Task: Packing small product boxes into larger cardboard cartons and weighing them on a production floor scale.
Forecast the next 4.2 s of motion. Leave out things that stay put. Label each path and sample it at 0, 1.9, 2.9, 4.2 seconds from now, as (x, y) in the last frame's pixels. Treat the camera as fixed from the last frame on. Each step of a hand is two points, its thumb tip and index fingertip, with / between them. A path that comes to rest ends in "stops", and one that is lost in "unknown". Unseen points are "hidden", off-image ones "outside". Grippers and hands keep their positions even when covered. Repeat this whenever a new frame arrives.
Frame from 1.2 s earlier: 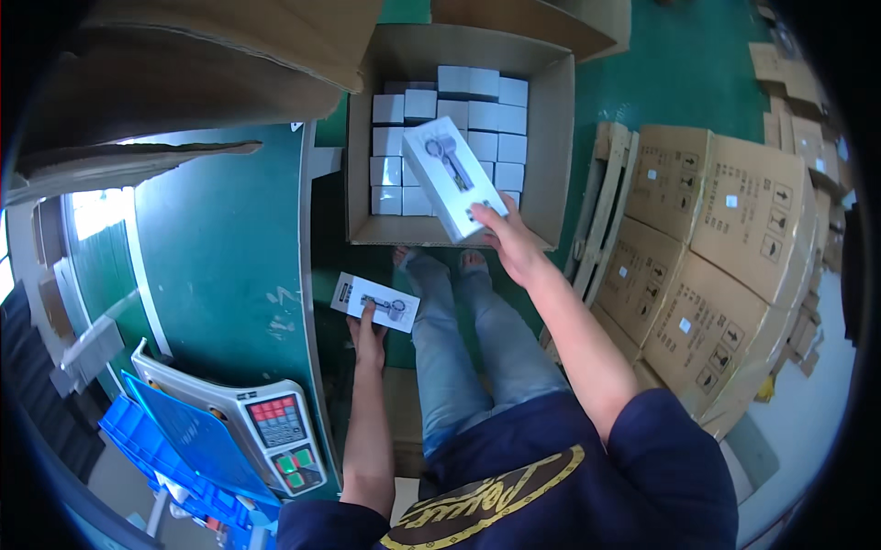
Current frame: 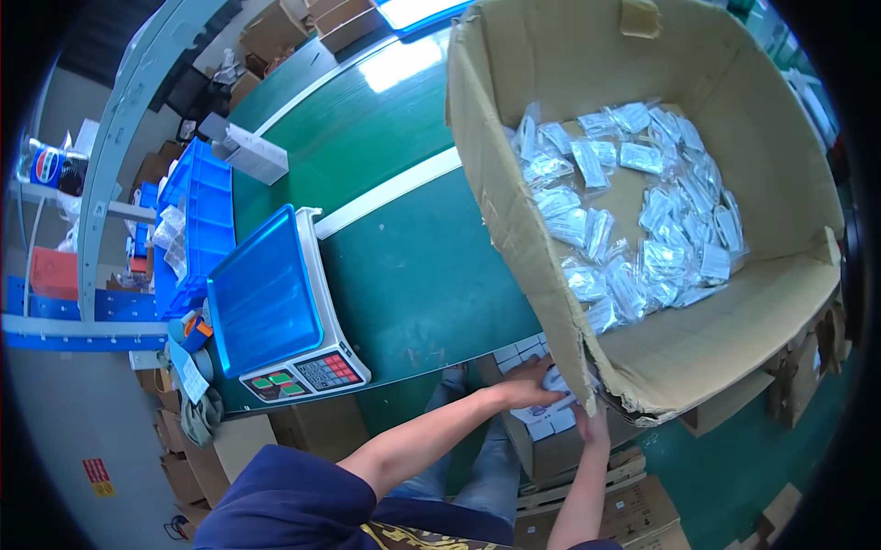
white product box with fan picture: (549, 417) (585, 401) (585, 401) (606, 339)
white product box with fan picture: (556, 381) (540, 347) (599, 324) hidden
left hand: (558, 400)/(554, 357) (346, 255)/(321, 225) (431, 412)/(422, 386) (534, 327)/(526, 329)
right hand: (590, 391)/(586, 376) (535, 348)/(556, 361) (591, 317)/(610, 331) (590, 360)/(610, 359)

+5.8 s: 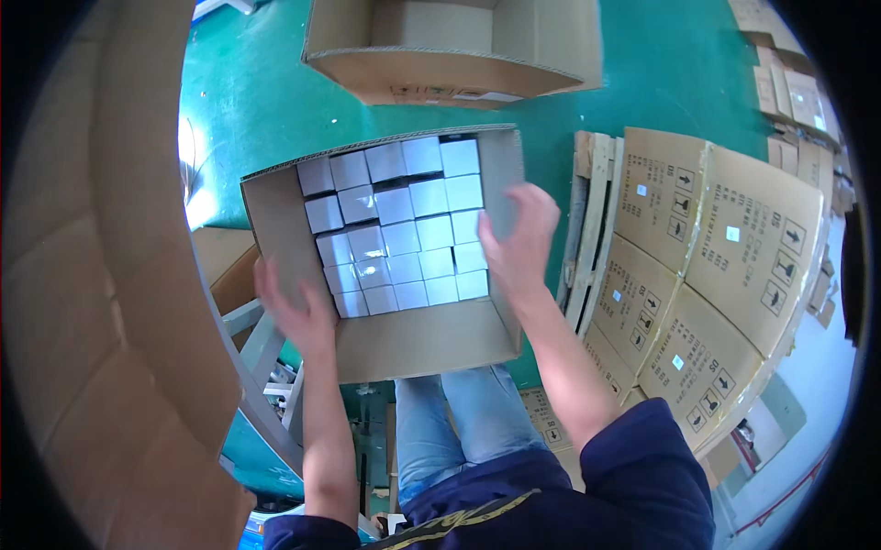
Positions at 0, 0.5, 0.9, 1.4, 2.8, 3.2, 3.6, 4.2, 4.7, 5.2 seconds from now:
carton filled with white boxes: (392, 247) (404, 243) (407, 247) (500, 258) (495, 256) (495, 256) (495, 256) (498, 251) (498, 262) (500, 261)
small white box with open lid: hidden hidden hidden hidden (117, 482) (137, 441) (145, 511) hidden hidden hidden
left hand: (305, 278)/(273, 254) (299, 266)/(281, 241) (288, 278)/(276, 257) (418, 339)/(392, 326) (136, 481)/(131, 488) (149, 457)/(122, 440) outside (420, 332)/(405, 339) (423, 325)/(410, 316) (418, 325)/(404, 317)
right hand: (479, 219)/(500, 188) (511, 268)/(517, 243) (523, 277)/(515, 252) (601, 246)/(594, 233) (563, 357)/(559, 341) (562, 350)/(557, 337) (644, 306)/(641, 283) (585, 246)/(585, 226) (596, 235)/(596, 225) (597, 241)/(593, 230)

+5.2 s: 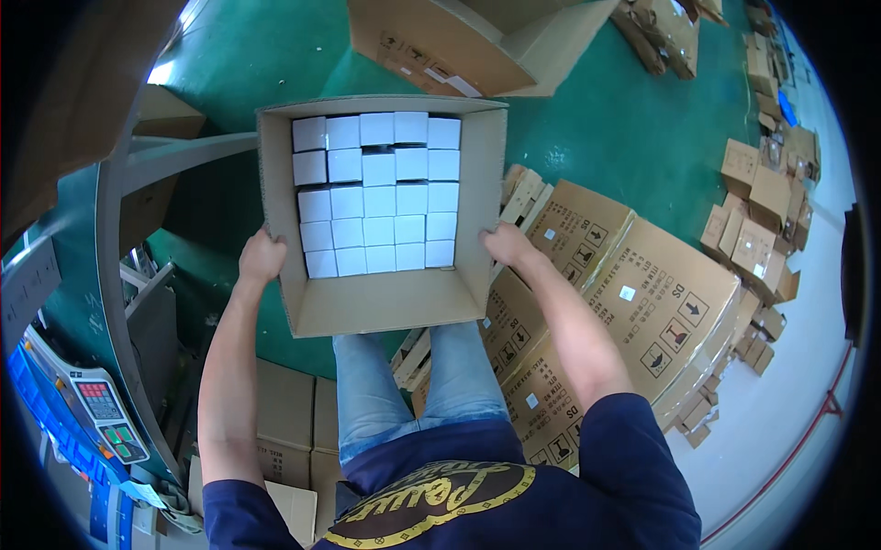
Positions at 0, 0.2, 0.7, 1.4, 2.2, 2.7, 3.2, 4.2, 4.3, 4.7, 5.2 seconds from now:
carton filled with white boxes: (380, 210) (376, 206) (391, 205) (484, 188) (361, 206) (398, 193) (377, 256) (86, 360) stops
empty carton with white labels: (471, 41) (471, 41) (471, 41) (471, 41) (471, 41) (471, 41) (471, 41) (175, 53) (151, 55) (153, 122) (192, 253)
left hand: (279, 239)/(271, 231) (272, 242)/(263, 234) (270, 256)/(270, 253) (271, 340)/(279, 321) (278, 338)/(287, 325) (326, 342)/(330, 328) (330, 325)/(331, 303) (238, 397)/(235, 380) (218, 398)/(216, 383) (135, 347)/(162, 331) (116, 395)/(116, 383)
right hand: (480, 236)/(481, 230) (471, 236)/(473, 223) (480, 237)/(476, 224) (619, 253)/(620, 260) (640, 199)/(652, 204) (617, 161)/(627, 160) (638, 177)/(643, 171) (112, 243)/(128, 215) (95, 263)/(107, 232) unknown

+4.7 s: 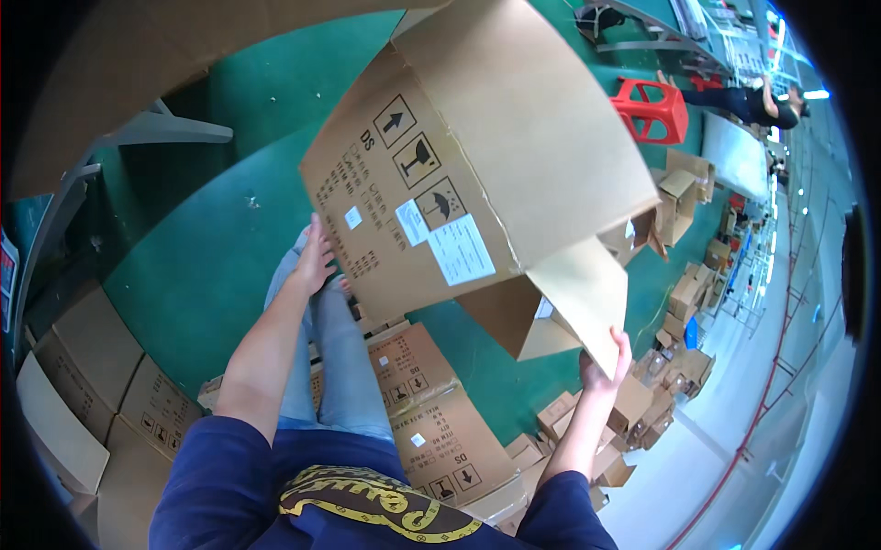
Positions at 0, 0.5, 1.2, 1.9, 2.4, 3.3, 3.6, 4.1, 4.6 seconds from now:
empty carton with white labels: (475, 172) (397, 238) (331, 213) (325, 223) (320, 235) (306, 231) (305, 232) (302, 225) (296, 224)
left hand: (326, 237)/(325, 246) (294, 250)/(271, 237) (278, 266)/(267, 234) (277, 276)/(271, 242) (276, 279)/(266, 243) (272, 281)/(268, 254) (271, 279)/(271, 264) (265, 274)/(266, 262) (259, 270)/(261, 259)
right hand: (613, 335)/(601, 313) (561, 343)/(554, 336) (521, 333)/(503, 319) (507, 336)/(489, 322) (499, 337)/(483, 323) (491, 334)/(476, 322) (489, 332)/(476, 323) (486, 329)/(472, 322) (482, 328)/(469, 324)

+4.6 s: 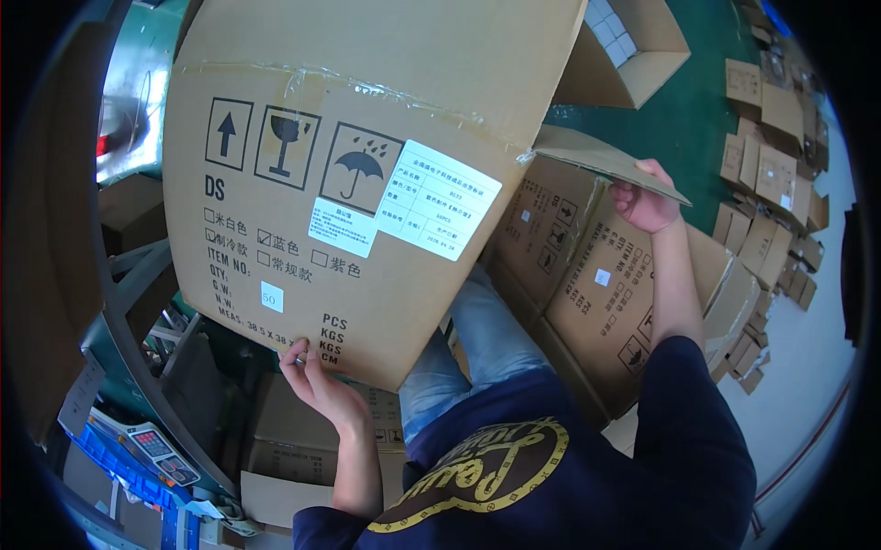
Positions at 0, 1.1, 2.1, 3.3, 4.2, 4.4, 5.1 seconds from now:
empty carton with white labels: (358, 192) (392, 126) hidden hidden (823, 354) (802, 385) (832, 347)
left hand: (311, 355)/(303, 344) (281, 328)/(279, 323) outside (806, 131)/(787, 128) (829, 261)/(813, 253) (816, 299)/(799, 292) (821, 260)/(808, 268)
right hand: (640, 160)/(619, 167) (671, 191)/(642, 189) (836, 174)/(822, 165) unknown

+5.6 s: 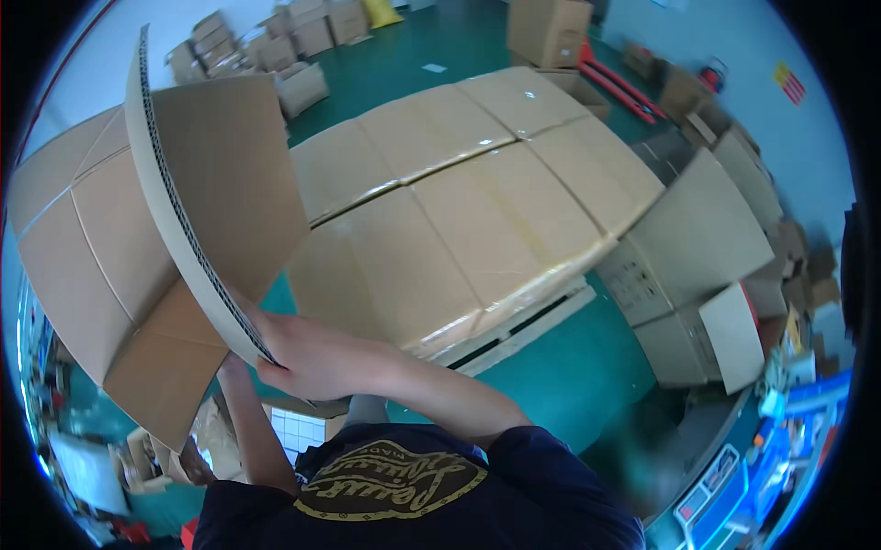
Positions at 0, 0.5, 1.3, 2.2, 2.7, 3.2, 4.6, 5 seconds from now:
empty carton with white labels: (158, 247) (129, 247) (141, 204) (250, 111) (273, 85) (270, 86) (160, 142) hidden
left hand: (209, 315)/(218, 298) (188, 328)/(196, 318) (213, 269)/(219, 269) (208, 231)/(211, 237) (216, 171)/(217, 178) (231, 144)/(233, 150) (174, 162)/(173, 171) (168, 230)/(172, 239)
right hand: (260, 363)/(231, 277) (190, 278)/(186, 256) (227, 217)/(226, 205) (288, 117)/(302, 108) (303, 88)/(308, 86) (301, 105)/(305, 107) (175, 218)/(174, 216) (187, 279)/(188, 282)

